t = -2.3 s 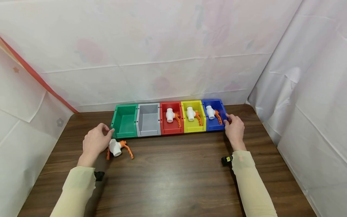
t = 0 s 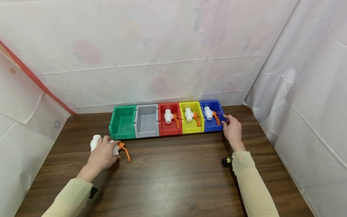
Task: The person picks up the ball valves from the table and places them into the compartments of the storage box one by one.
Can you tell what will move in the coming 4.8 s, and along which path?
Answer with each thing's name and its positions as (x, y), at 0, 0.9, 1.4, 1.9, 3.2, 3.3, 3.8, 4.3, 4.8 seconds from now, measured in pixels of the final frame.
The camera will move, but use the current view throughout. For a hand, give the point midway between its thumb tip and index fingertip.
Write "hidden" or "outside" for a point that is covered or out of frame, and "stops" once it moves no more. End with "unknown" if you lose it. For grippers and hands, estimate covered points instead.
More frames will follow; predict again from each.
white ball valve with orange handle: (117, 148) (116, 142) (118, 135) (124, 129) (142, 115) (142, 115) (148, 114) stops
left hand: (113, 150) (112, 144) (115, 137) (120, 131) (138, 117) (139, 116) (144, 116) stops

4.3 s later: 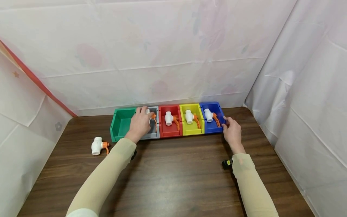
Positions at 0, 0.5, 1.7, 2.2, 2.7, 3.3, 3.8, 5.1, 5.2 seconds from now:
left hand: (146, 119) (146, 120) (147, 121) (147, 119) (145, 120) (142, 116) (116, 120) (99, 150) (99, 150)

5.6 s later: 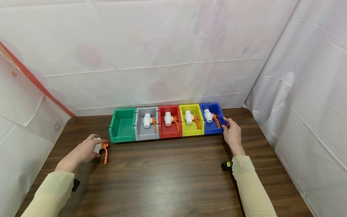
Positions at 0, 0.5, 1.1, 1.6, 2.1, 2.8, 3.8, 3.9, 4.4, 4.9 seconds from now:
white ball valve with orange handle: (100, 147) (99, 147) (97, 141) (93, 132) (97, 125) (110, 119) (125, 118) stops
left hand: (97, 149) (97, 149) (95, 144) (92, 134) (96, 126) (108, 122) (122, 122) stops

